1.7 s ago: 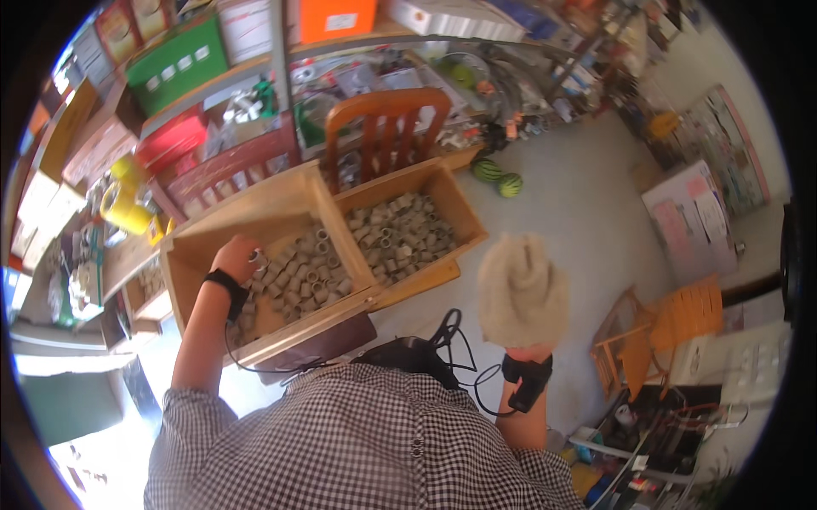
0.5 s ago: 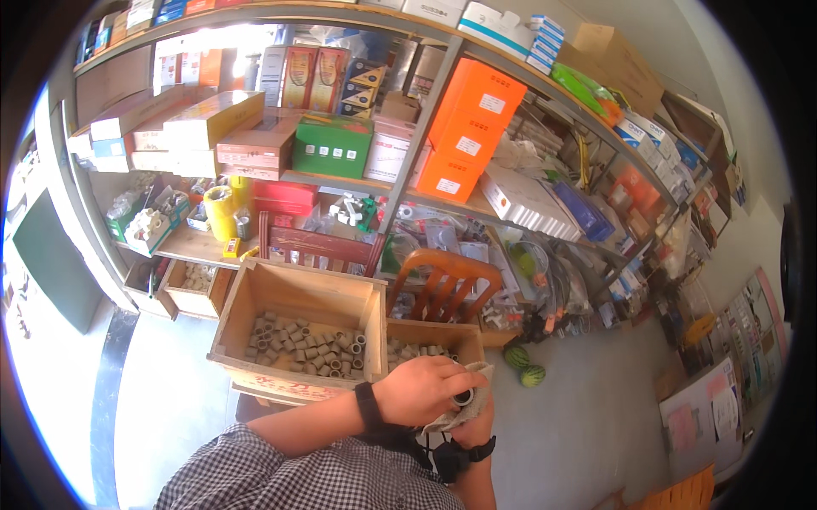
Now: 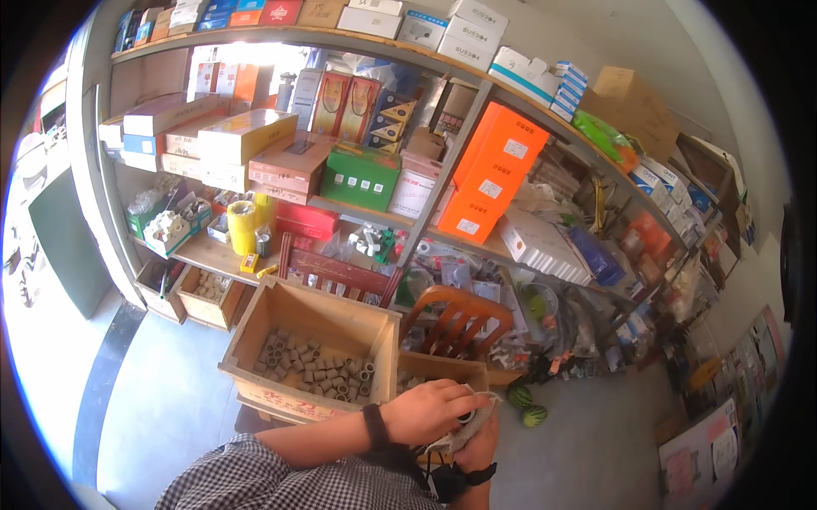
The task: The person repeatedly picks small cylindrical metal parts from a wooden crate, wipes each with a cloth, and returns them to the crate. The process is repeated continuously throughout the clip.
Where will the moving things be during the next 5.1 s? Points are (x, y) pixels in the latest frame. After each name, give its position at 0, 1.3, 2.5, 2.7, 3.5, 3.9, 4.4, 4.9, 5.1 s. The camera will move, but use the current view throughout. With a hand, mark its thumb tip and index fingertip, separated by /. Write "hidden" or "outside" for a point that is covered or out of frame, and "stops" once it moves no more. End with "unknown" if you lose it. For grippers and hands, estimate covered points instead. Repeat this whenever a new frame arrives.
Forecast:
beige wiping cloth: (472, 421) (483, 423) (458, 444) (474, 442) (462, 454) (466, 453) (496, 460) (503, 459) (503, 457)
small gray cylindrical fitting: (465, 416) (481, 407) (473, 402) (462, 380) (476, 406) (483, 419) (469, 389) hidden hidden
left hand: (452, 423)/(486, 401) (473, 422)/(487, 401) (459, 414)/(481, 387) (453, 394)/(474, 366) (456, 424)/(477, 430) (467, 430)/(488, 401) (451, 397)/(475, 366) (362, 335)/(376, 320) (335, 329)/(344, 319)
right hand: (463, 414)/(465, 397) (509, 415)/(488, 401) (486, 421)/(460, 410) (501, 424)/(476, 411) (488, 426)/(459, 419) (493, 433)/(469, 421) (526, 441)/(505, 426) (530, 445)/(514, 431) (529, 446)/(514, 431)

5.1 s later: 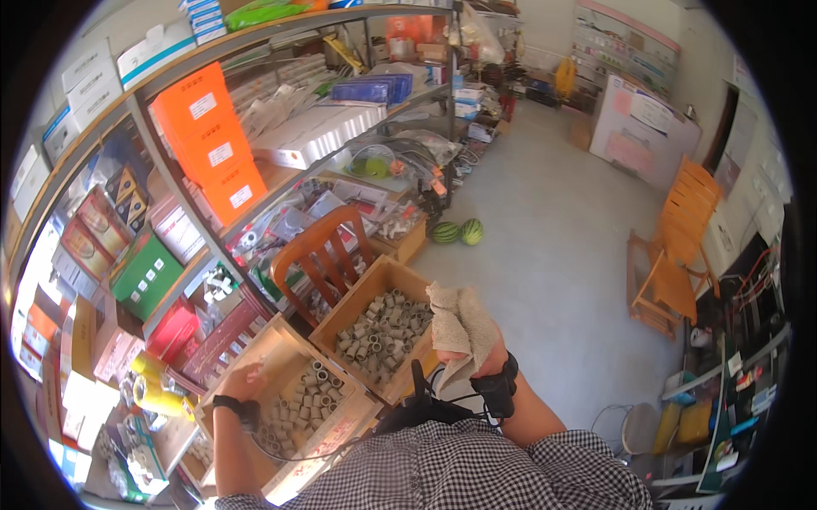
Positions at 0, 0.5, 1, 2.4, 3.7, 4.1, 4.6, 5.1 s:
beige wiping cloth: (461, 329) (476, 340) (478, 346) (444, 319) (402, 353) (401, 354) (384, 351) (406, 345)
small gray cylindrical fitting: hidden hidden hidden (264, 350) (380, 351) (378, 349) stops
left hand: (263, 380)/(260, 365) (307, 410)/(302, 392) (326, 425)/(321, 407) (280, 348)/(271, 331) (375, 366)/(382, 331) (385, 376)/(403, 348) (368, 373)/(381, 346) (382, 359)/(377, 328)
right hand: (470, 295)/(441, 302) (492, 302)/(461, 308) (495, 309)/(463, 313) (468, 287)/(434, 281) (394, 328)/(376, 318) (401, 322)/(378, 323) (395, 328)/(371, 319) (402, 333)/(373, 312)

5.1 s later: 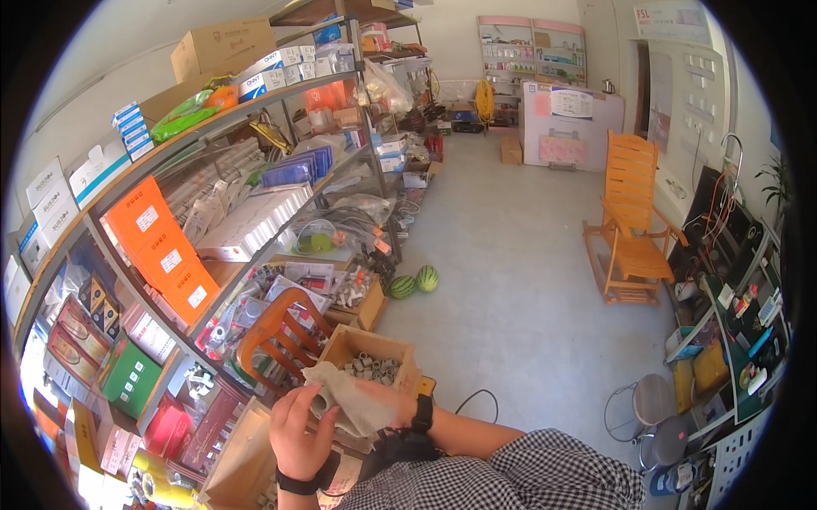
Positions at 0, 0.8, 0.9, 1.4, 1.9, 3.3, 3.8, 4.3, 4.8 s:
beige wiping cloth: (350, 400) (348, 403) (348, 403) (350, 402) (345, 398) (344, 414) (385, 386) (391, 381) (396, 392)
small gray cylindrical fitting: (319, 404) (325, 411) (325, 411) (331, 411) (328, 406) (320, 404) (304, 364) hidden hidden
left hand: (330, 416)/(315, 390) (333, 422)/(320, 392) (334, 422)/(321, 392) (333, 420)/(329, 396) (335, 418)/(322, 397) (322, 416)/(322, 387) (316, 374)/(293, 343) (249, 440)/(247, 438) (322, 489)/(302, 473)
right hand: (341, 391)/(316, 378) (341, 388)/(322, 377) (342, 389)/(323, 378) (340, 386)/(323, 378) (339, 383)/(321, 374) (346, 409)/(336, 404) (377, 368)/(362, 370) (392, 357)/(375, 357) (395, 368)/(383, 368)

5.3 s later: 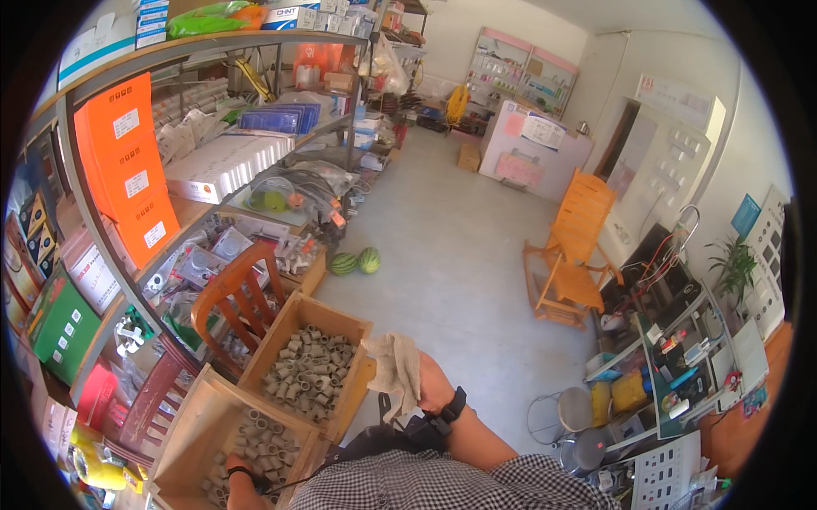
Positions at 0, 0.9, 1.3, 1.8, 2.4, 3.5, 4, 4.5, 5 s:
beige wiping cloth: (394, 371) (396, 350) (338, 391) (352, 398) (358, 397) (369, 393) (367, 392) (370, 412) (362, 396)
small gray cylindrical fitting: hidden (219, 395) (328, 403) (340, 399) (348, 395) (355, 394) (346, 403) (339, 396) (311, 396)
left hand: (253, 466)/(239, 459) (227, 411)/(208, 386) (337, 412)/(331, 385) (343, 415)/(341, 380) (352, 412)/(353, 377) (365, 414)/(356, 384) (353, 415)/(338, 393) (341, 410)/(327, 380) (321, 412)/(302, 382)
right hand: (394, 360)/(381, 344) (399, 321)/(374, 307) (336, 395)/(311, 364) (343, 386)/(321, 370) (347, 378)/(326, 366) (359, 368)/(338, 362) (359, 367)/(337, 360) (354, 388)/(330, 394) (355, 372)/(333, 367)

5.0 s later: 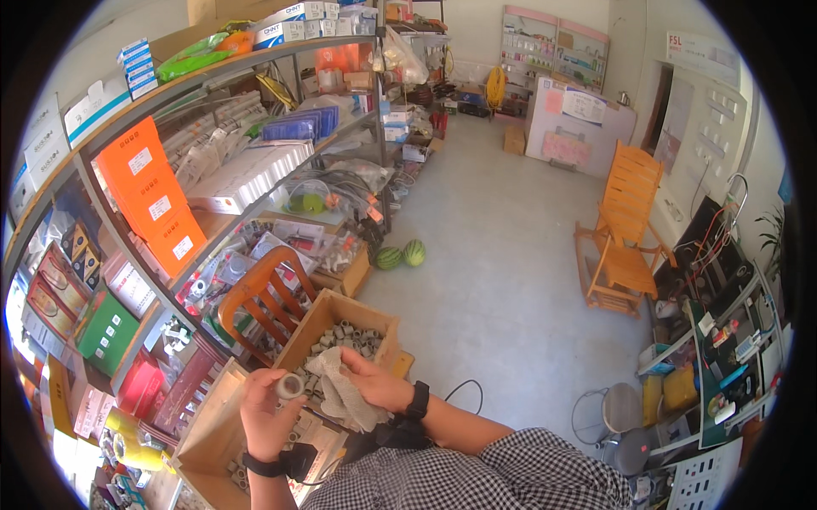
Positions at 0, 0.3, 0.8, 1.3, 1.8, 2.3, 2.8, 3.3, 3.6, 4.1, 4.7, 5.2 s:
beige wiping cloth: (342, 390) (335, 393) (356, 403) (372, 380) (411, 362) (363, 375) (366, 383) (347, 375) (362, 365) (288, 380) (320, 367) (310, 389)
small gray cylindrical fitting: (291, 386) (298, 384) (317, 385) (296, 348) hidden hidden hidden hidden hidden hidden hidden hidden
left hand: (301, 402)/(282, 373) (309, 395)/(289, 375) (320, 400)/(315, 383) (302, 356)/(289, 335) (210, 368)/(208, 357) (262, 462)/(258, 455) (287, 476)/(281, 466) (277, 467)/(268, 460) (237, 428)/(225, 419) (303, 395)/(291, 370) (338, 399)/(332, 377) (315, 388)/(310, 363)
right hand: (334, 367)/(317, 361) (328, 380)/(316, 379) (335, 369)/(323, 390) (368, 346)/(341, 358) (434, 349)/(390, 350) (413, 352)/(341, 350) (394, 355)/(350, 355) (361, 371)/(339, 354) (382, 341)/(351, 337) (302, 415)/(289, 399) (319, 394)/(312, 382) (319, 369)/(296, 359)

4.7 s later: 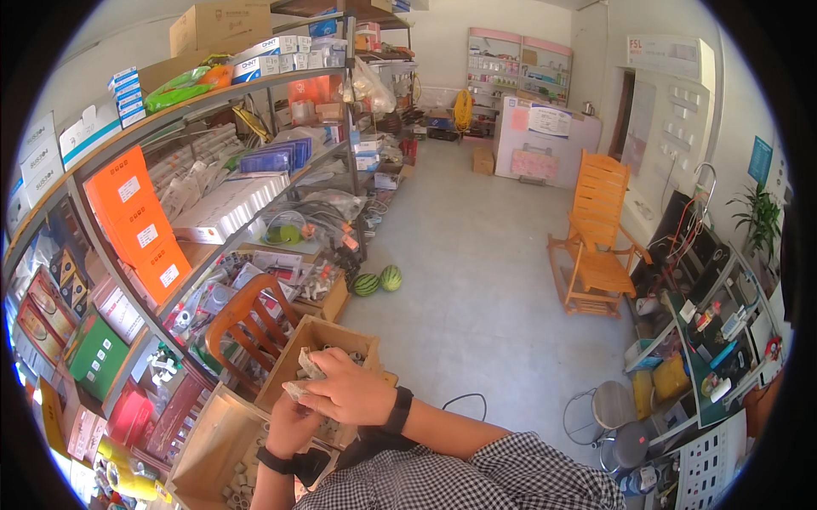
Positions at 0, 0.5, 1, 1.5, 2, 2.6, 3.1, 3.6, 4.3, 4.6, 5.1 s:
beige wiping cloth: (306, 376) (298, 395) (314, 390) (315, 396) (324, 406) (333, 394) (333, 397) (330, 397) (335, 395) (323, 387) (360, 380)
small gray cylindrical fitting: hidden hidden hidden (290, 400) (293, 404) (313, 395) (313, 393) (297, 388) (290, 382) (295, 386) (308, 369)
left hand: (325, 409)/(318, 388) (302, 399)/(297, 376) (317, 404)/(309, 374) (298, 401)/(297, 373) (302, 413)/(299, 380) (314, 410)/(308, 380) (314, 410)/(306, 382) (306, 400)/(286, 378) (302, 395)/(278, 362) (312, 395)/(295, 373) (319, 377)/(309, 353)
right hand: (307, 400)/(300, 391) (305, 376)/(283, 368) (315, 377)/(293, 378) (313, 389)/(297, 377) (313, 393)/(298, 378) (327, 372)/(309, 361) (322, 373)/(301, 372) (327, 369)/(303, 376) (332, 360)/(307, 365) (323, 384)/(331, 392) (362, 341)/(337, 355)

